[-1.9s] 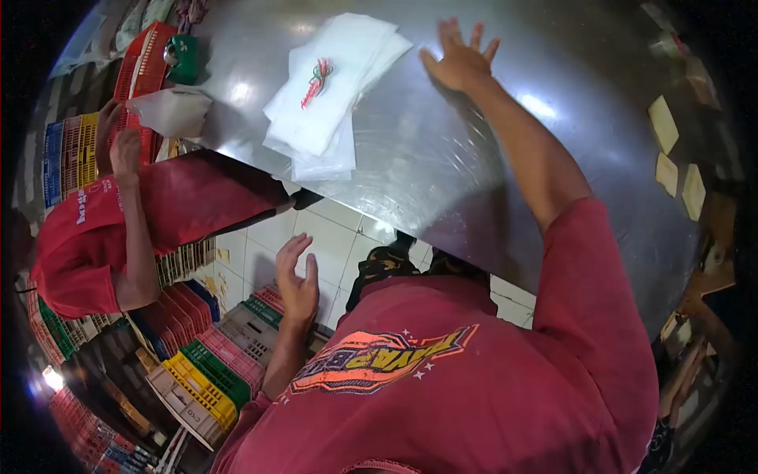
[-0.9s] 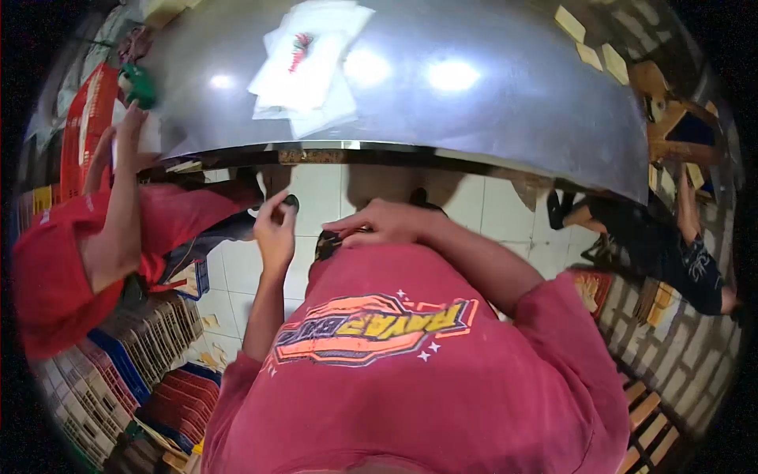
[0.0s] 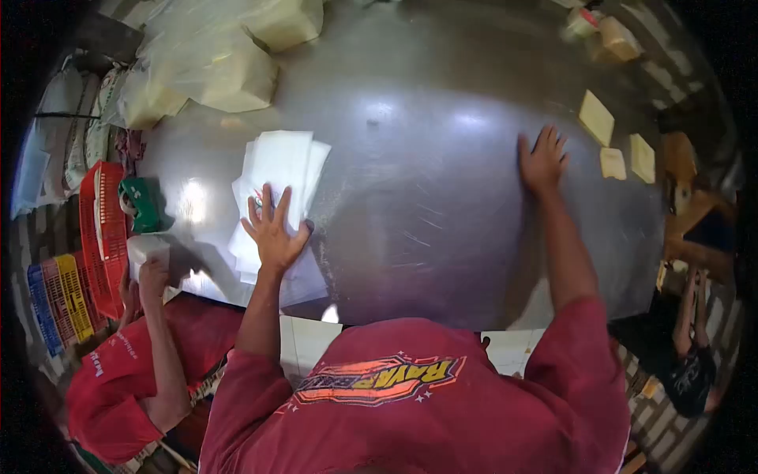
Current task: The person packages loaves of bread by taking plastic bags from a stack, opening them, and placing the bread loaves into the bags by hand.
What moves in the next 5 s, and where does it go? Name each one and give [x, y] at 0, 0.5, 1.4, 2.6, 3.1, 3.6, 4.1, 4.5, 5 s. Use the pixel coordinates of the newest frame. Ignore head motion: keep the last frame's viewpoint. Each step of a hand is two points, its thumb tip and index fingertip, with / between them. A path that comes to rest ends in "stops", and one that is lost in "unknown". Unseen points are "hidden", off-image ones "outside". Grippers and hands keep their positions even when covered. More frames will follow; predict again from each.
translucent printed plastic bag: [272, 190] [272, 190] [276, 192] [342, 394] [332, 463] [277, 419] [294, 420] [270, 345] [164, 252]
cube-shaped bread loaf: hidden hidden [626, 336] [626, 336] [626, 336] [626, 336] [626, 336] [626, 336] [416, 311]
left hand: [304, 226]/[289, 190] [293, 214]/[289, 188] [297, 213]/[288, 188] [298, 363]/[292, 361] outside [264, 348]/[280, 338] [169, 339]/[177, 321] [186, 298]/[197, 281] [241, 354]/[237, 341]
right hand: [521, 138]/[552, 127] [328, 212]/[322, 166] [441, 336]/[467, 316] [417, 436]/[405, 443] outside/[357, 455] [363, 454]/[337, 416] [408, 416]/[386, 393] [561, 252]/[548, 240] [463, 266]/[456, 239]

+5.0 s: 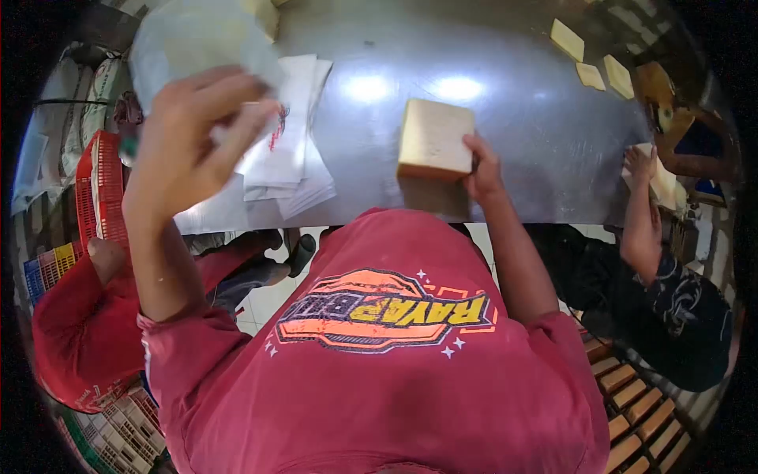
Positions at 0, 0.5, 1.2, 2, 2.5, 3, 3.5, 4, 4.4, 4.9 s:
translucent printed plastic bag: [201, 50] [332, 78] [434, 123] [415, 135] [365, 129] [386, 134] [214, 103] [134, 109] stops
cube-shaped bread loaf: [436, 140] [427, 143] [418, 146] [410, 140] [360, 133] [379, 136] [219, 114] [141, 110] stops
translucent printed plastic bag: [282, 124] [282, 124] [282, 124] [282, 124] [282, 124] [282, 124] [282, 124] [290, 136] [284, 123] [361, 147]
cube-shaped bread loaf: [660, 180] [660, 180] [660, 180] [660, 180] [660, 180] [660, 180] [660, 180] [660, 180] [530, 105] [410, 138]

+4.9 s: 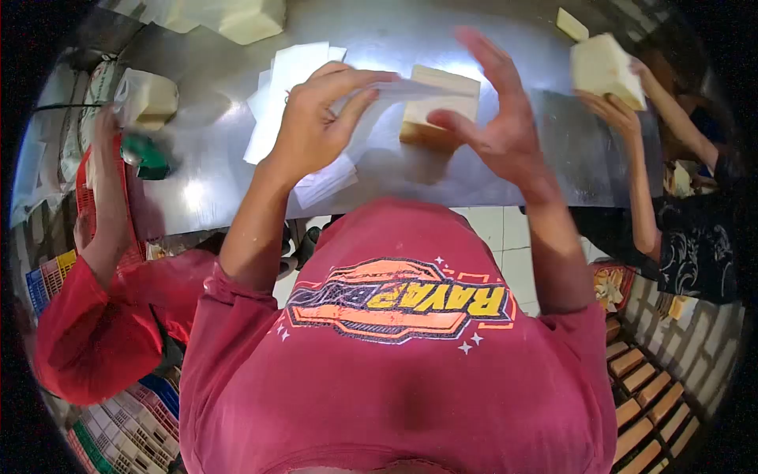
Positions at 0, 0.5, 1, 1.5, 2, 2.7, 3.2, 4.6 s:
translucent printed plastic bag: [385, 107] [379, 65] [361, 108] [425, 67] [429, 103] [397, 98] [408, 97] [152, 184]
cube-shaped bread loaf: [439, 108] [439, 108] [439, 108] [439, 108] [424, 109] [397, 105] [401, 97] [159, 192]
translucent printed plastic bag: [282, 95] [282, 95] [282, 95] [282, 95] [282, 95] [282, 95] [282, 95] [292, 76]
cube-shaped bread loaf: [606, 71] [606, 71] [606, 71] [606, 71] [606, 71] [606, 71] [606, 71] [534, 82]
left hand: [365, 89]/[377, 72] [340, 13]/[334, 42] outside [387, 99]/[390, 93] [402, 123]/[391, 91] [377, 92]/[367, 71] [354, 76]/[349, 76] [257, 76]/[252, 78]
right hand: [448, 99]/[480, 43] outside outside [461, 131]/[463, 115] [427, 152]/[459, 105] [434, 116]/[425, 107] [452, 90]/[467, 70] [559, 81]/[545, 81]

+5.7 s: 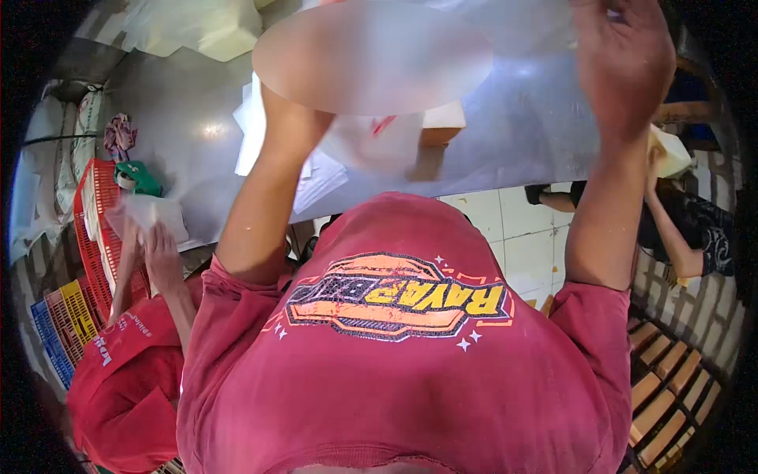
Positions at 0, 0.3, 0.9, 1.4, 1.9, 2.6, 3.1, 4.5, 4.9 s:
translucent printed plastic bag: [385, 124] [438, 113] [433, 66] [438, 108] [439, 104] [452, 106] [384, 107] [143, 109] [143, 109]
cube-shaped bread loaf: [442, 122] [442, 122] [442, 122] [442, 122] [457, 130] [464, 119] [387, 114] [154, 112] [154, 112]
translucent printed plastic bag: [252, 130] [252, 130] [252, 130] [252, 130] [252, 130] [252, 130] [252, 130] [281, 114] [278, 114]
cube-shaped bread loaf: hidden hidden [668, 166] [668, 166] [668, 166] [668, 166] [668, 166] [668, 166] [521, 74]
left hand: [342, 19]/[345, 32] [382, 14]/outside [386, 91]/[385, 80] [399, 113]/[403, 99] [397, 104]/[378, 80] [467, 141]/[443, 87] [347, 107]/[359, 100] [261, 98]/[259, 96] [248, 96]/[237, 92]
right hand: outside outside/[528, 10] [504, 92]/[498, 86] [476, 142]/[477, 138] [463, 157]/[477, 112] [480, 149]/[482, 126] [428, 103]/[412, 91] [436, 131]/[437, 117] [559, 80]/[541, 78]

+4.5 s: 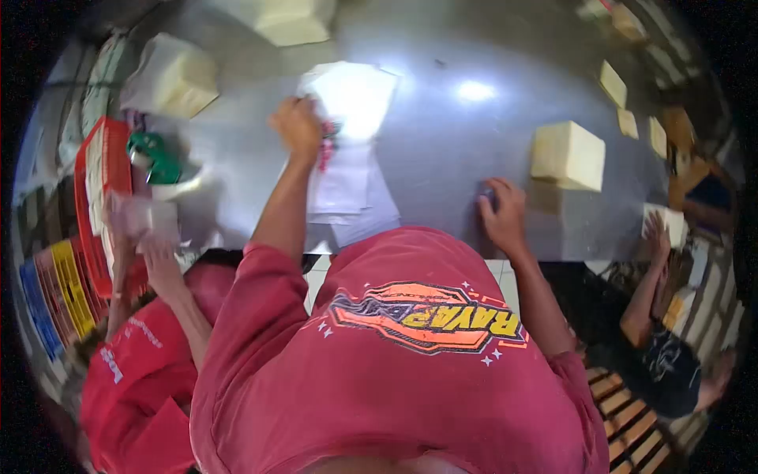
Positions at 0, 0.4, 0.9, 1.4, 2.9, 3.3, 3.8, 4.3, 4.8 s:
translucent printed plastic bag: [338, 136] [318, 141] [432, 183] [529, 215] [471, 157] [472, 160] [450, 154] [368, 108] [165, 82]
cube-shaped bread loaf: [568, 155] [568, 155] [512, 205] [512, 205] [468, 165] [474, 165] [449, 157] [399, 149] [179, 82]
translucent printed plastic bag: hidden [335, 165] [335, 165] [335, 165] [335, 165] [335, 165] [335, 165] [335, 165] [357, 140]
left hand: [312, 103]/[309, 99] [308, 109]/[297, 102] [443, 200]/[456, 187] [502, 205]/[467, 219] [461, 205]/[439, 164] [498, 209]/[496, 167] [411, 152]/[402, 148] [259, 106]/[267, 110] [331, 115]/[325, 107]
right hand: [486, 196]/[490, 180] [604, 168]/[587, 158] [515, 213]/[546, 177] [651, 243]/[658, 243] [493, 214]/[507, 170] [496, 188]/[487, 178] [509, 174]/[512, 157] [415, 32]/outside [458, 173]/[462, 147]

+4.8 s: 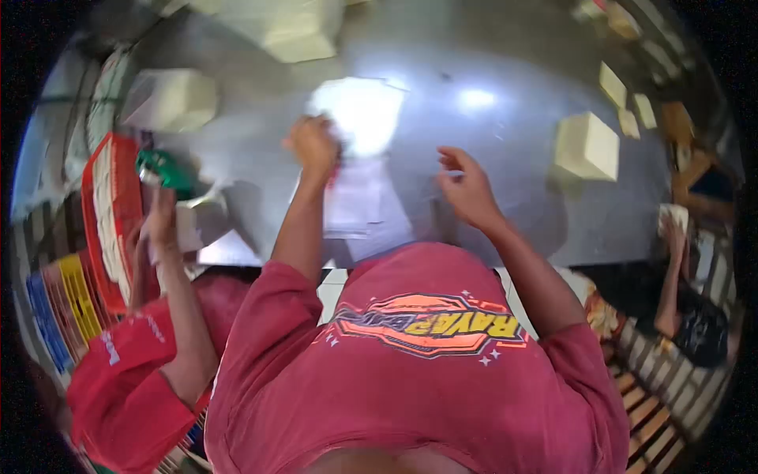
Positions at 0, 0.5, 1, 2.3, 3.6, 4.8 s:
translucent printed plastic bag: [349, 148] [359, 138] [511, 205] [510, 74] [486, 148] [357, 112]
cube-shaped bread loaf: [587, 147] [582, 145] [518, 176] [518, 176] [517, 189] [379, 170]
left hand: [321, 125]/[316, 118] [362, 137]/[349, 129] [503, 209]/[525, 202] [444, 104]/[441, 89] [522, 210]/[520, 157] [258, 110]/[265, 106]
right hand: [442, 173]/[445, 147] [595, 144]/[582, 137] [558, 236]/[593, 201] [564, 135]/[564, 123] [515, 186]/[512, 169] [383, 35]/[388, 2]

